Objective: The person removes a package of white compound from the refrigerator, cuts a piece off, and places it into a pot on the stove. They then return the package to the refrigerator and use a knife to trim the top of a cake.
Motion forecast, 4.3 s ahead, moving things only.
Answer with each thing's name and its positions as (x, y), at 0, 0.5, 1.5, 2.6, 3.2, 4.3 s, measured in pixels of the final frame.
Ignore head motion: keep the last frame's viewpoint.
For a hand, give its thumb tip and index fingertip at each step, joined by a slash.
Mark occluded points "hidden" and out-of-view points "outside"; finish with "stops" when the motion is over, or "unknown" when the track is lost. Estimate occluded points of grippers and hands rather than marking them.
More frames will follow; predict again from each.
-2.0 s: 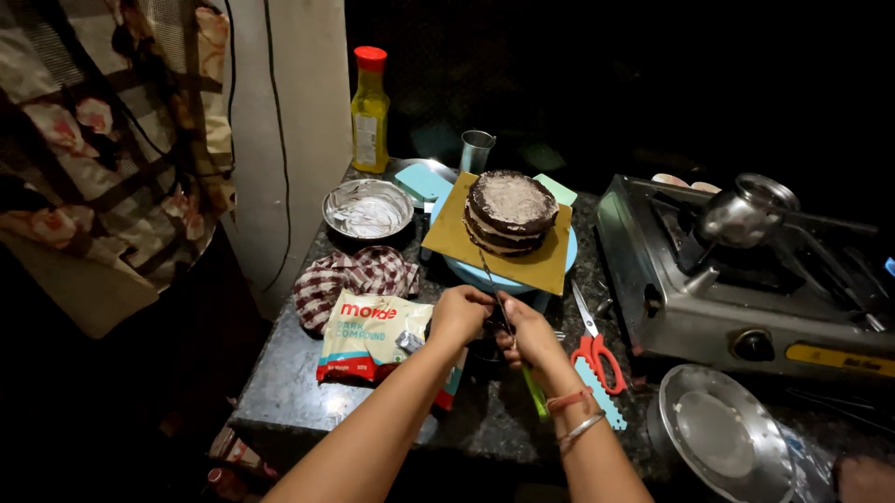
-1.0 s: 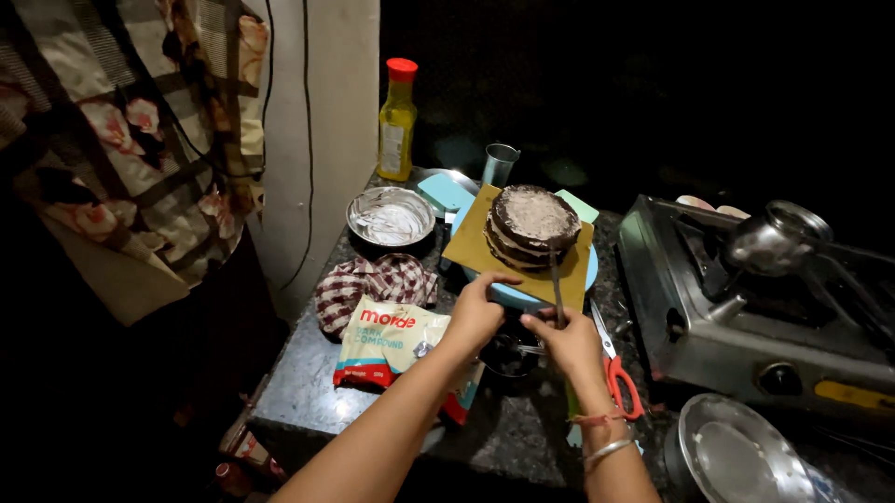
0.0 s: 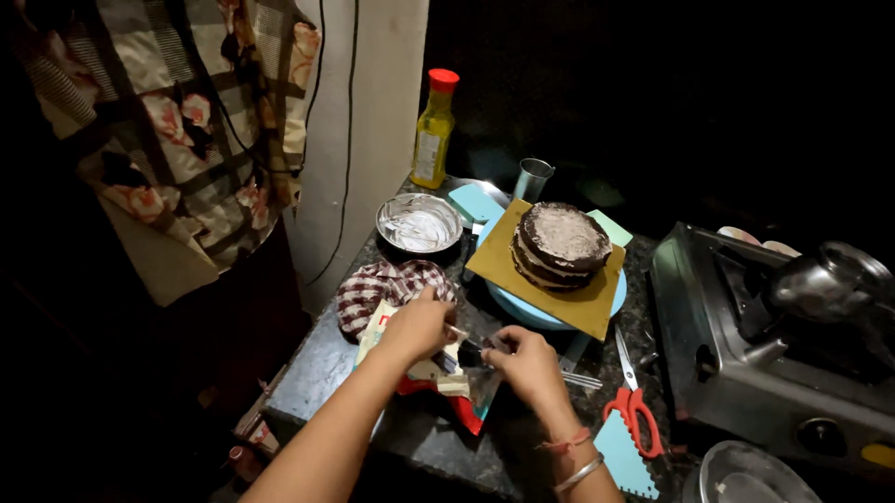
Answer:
green-handled knife: (506, 355) (553, 322) hidden (633, 16) outside outside
Morde compound packet: (424, 363) (467, 350) (580, 48) (625, 154) (620, 120) (656, 106)
left hand: (452, 340)/(451, 322) (461, 315)/(448, 310) (555, 84)/(553, 78) (487, 138)/(488, 140) (600, 189)/(616, 178) (624, 174)/(627, 180)
right hand: (485, 355)/(490, 343) (510, 314)/(510, 296) (638, 58)/(650, 40) (662, 151)/(665, 154) (647, 125)/(650, 129) (633, 139)/(632, 133)

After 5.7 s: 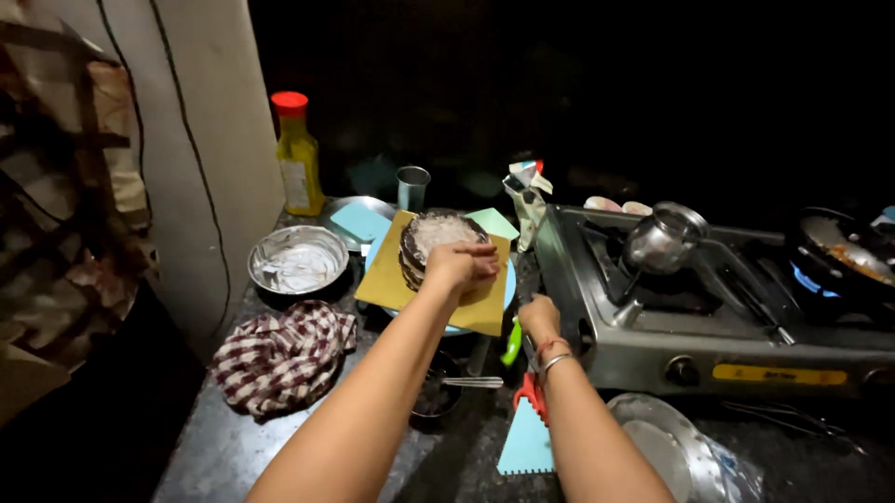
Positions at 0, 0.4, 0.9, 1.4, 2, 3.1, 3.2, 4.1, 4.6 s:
green-handled knife: (517, 330) (442, 363) stops
small glass bowl of chocolate: (434, 387) (434, 387) (434, 387) (434, 387) (359, 353) (638, 211) (652, 204) (624, 186) (649, 186)
steel spoon: (468, 381) (468, 381) (468, 381) (468, 381) (394, 356) (692, 217) (703, 202) (672, 195) (698, 197)
steel gas lighter: (759, 307) (759, 307) (759, 307) (759, 307) (759, 307) hidden hidden hidden (719, 273)
black stove knob: (681, 370) (681, 370) (681, 370) (681, 370) (681, 370) (681, 370) (681, 370) (681, 370) (614, 365)
left hand: (490, 267)/(493, 248) (491, 269)/(504, 250) (504, 271)/(501, 275) (464, 309)/(466, 284) (379, 397)/(334, 316) (662, 247)/(603, 180) (665, 230)/(619, 178) (648, 217)/(601, 173) (632, 359)/(620, 353)
right hand: (526, 307)/(533, 296) (529, 300)/(531, 299) (549, 303)/(557, 280) (596, 300)/(600, 286) (433, 363)/(424, 344) (680, 199)/(660, 198) (689, 195)/(675, 187) (655, 233)/(645, 219) (706, 311)/(703, 281)

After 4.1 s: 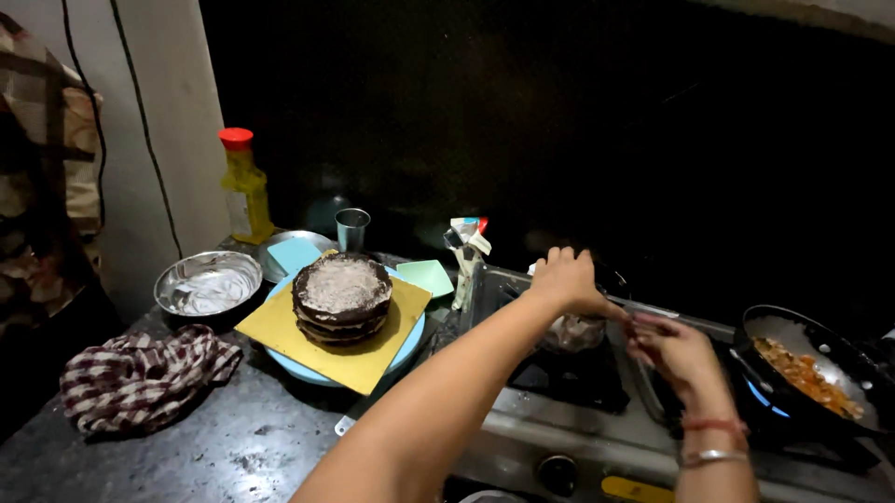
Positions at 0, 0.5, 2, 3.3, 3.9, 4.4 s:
small glass bowl of chocolate: (598, 284) (611, 295) (611, 295) (605, 299) (616, 275) (602, 244)
steel spoon: (640, 307) (665, 318) (665, 318) (650, 324) (663, 304) (651, 271)
round steel pot: (575, 327) (575, 327) (575, 327) (583, 342) (593, 329) (581, 309)
steel gas lighter: hidden (688, 408) (646, 427) (635, 431) (637, 429) (638, 412)
black stove knob: (557, 474) (572, 495) (579, 484) outside stops
left hand: (625, 323)/(581, 262) (591, 491)/(578, 480) (594, 483)/(569, 478) (590, 303)/(596, 307) (591, 286)/(592, 302) (573, 255)/(580, 273)
right hand: (642, 336)/(634, 317) (700, 439)/(702, 399) (619, 418)/(603, 395) (640, 430)/(614, 415) (647, 425)/(617, 413) (637, 411)/(620, 400)

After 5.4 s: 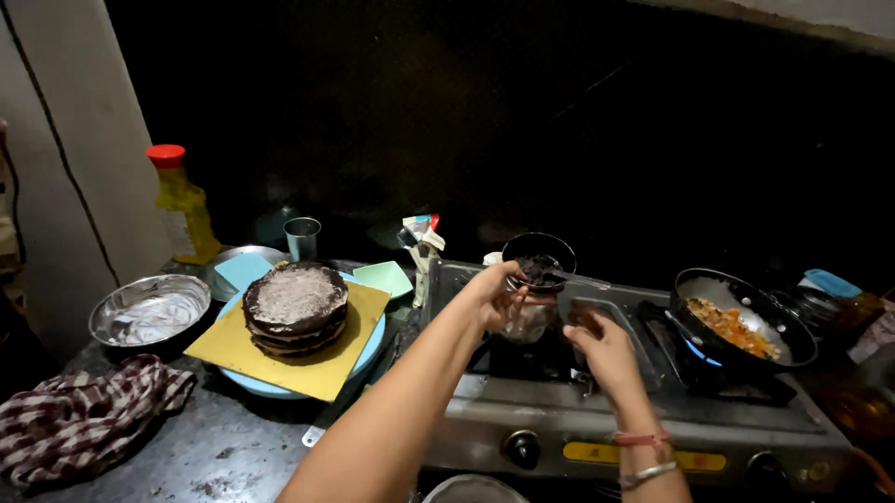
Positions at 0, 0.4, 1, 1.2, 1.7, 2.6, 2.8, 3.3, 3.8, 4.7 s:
small glass bowl of chocolate: (538, 261) (538, 261) (552, 259) (548, 260) (547, 273) (546, 279) (548, 280) (549, 276) (539, 274) (545, 270)
steel spoon: (578, 279) (577, 281) (586, 284) (586, 282) (587, 284) (588, 285) (596, 291) (597, 288) (589, 278) (592, 281)
left hand: (527, 275)/(537, 288) (523, 273)/(524, 283) (535, 260)/(543, 275) (531, 259)/(538, 278) (525, 263)/(532, 283) (515, 265)/(516, 253) (516, 266)/(517, 254) (514, 265)/(518, 252) (506, 261)/(509, 250) (505, 268)/(513, 251)
right hand: (569, 328)/(574, 310) (553, 314)/(557, 294) (569, 300)/(565, 294) (576, 284)/(588, 263) (575, 287)/(582, 269) (586, 278)/(579, 277) (606, 285)/(599, 283) (600, 287)/(588, 281) (590, 275)/(579, 270) (599, 283)/(609, 269)

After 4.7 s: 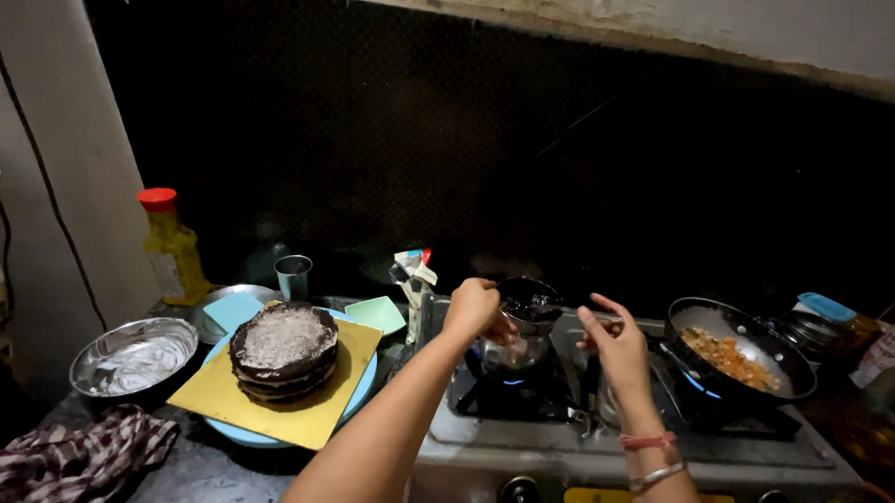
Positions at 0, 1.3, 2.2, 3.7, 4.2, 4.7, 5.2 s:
small glass bowl of chocolate: (527, 302) (485, 316) stops
steel spoon: (573, 312) (528, 332) stops
checkered cloth: (84, 454) (84, 454) (10, 471) (133, 488) (141, 490) (104, 422) (104, 422)
black stove knob: (519, 492) (519, 492) hidden hidden hidden outside outside
left hand: (490, 299)/(498, 282) (247, 410)/(245, 423) (139, 487)/(159, 464) (148, 488)/(149, 484) (150, 497)/(134, 488) (256, 430)/(260, 408) outside
right hand: (583, 312)/(592, 298) (442, 458)/(433, 433) (125, 498)/(122, 467) (423, 440)/(435, 423) unknown

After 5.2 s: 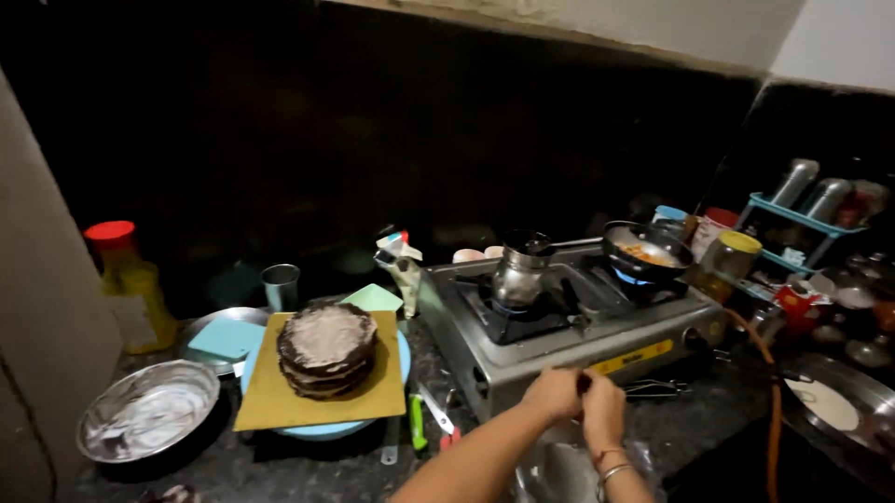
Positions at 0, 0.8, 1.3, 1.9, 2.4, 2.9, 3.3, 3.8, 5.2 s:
left hand: (581, 401)/(582, 384) (563, 391)/(562, 371) (571, 399)/(569, 372) (571, 400)/(567, 374) (563, 399)/(561, 369) (564, 397)/(562, 368) (565, 402)/(563, 369) (566, 399)/(565, 367) (572, 412)/(573, 379)

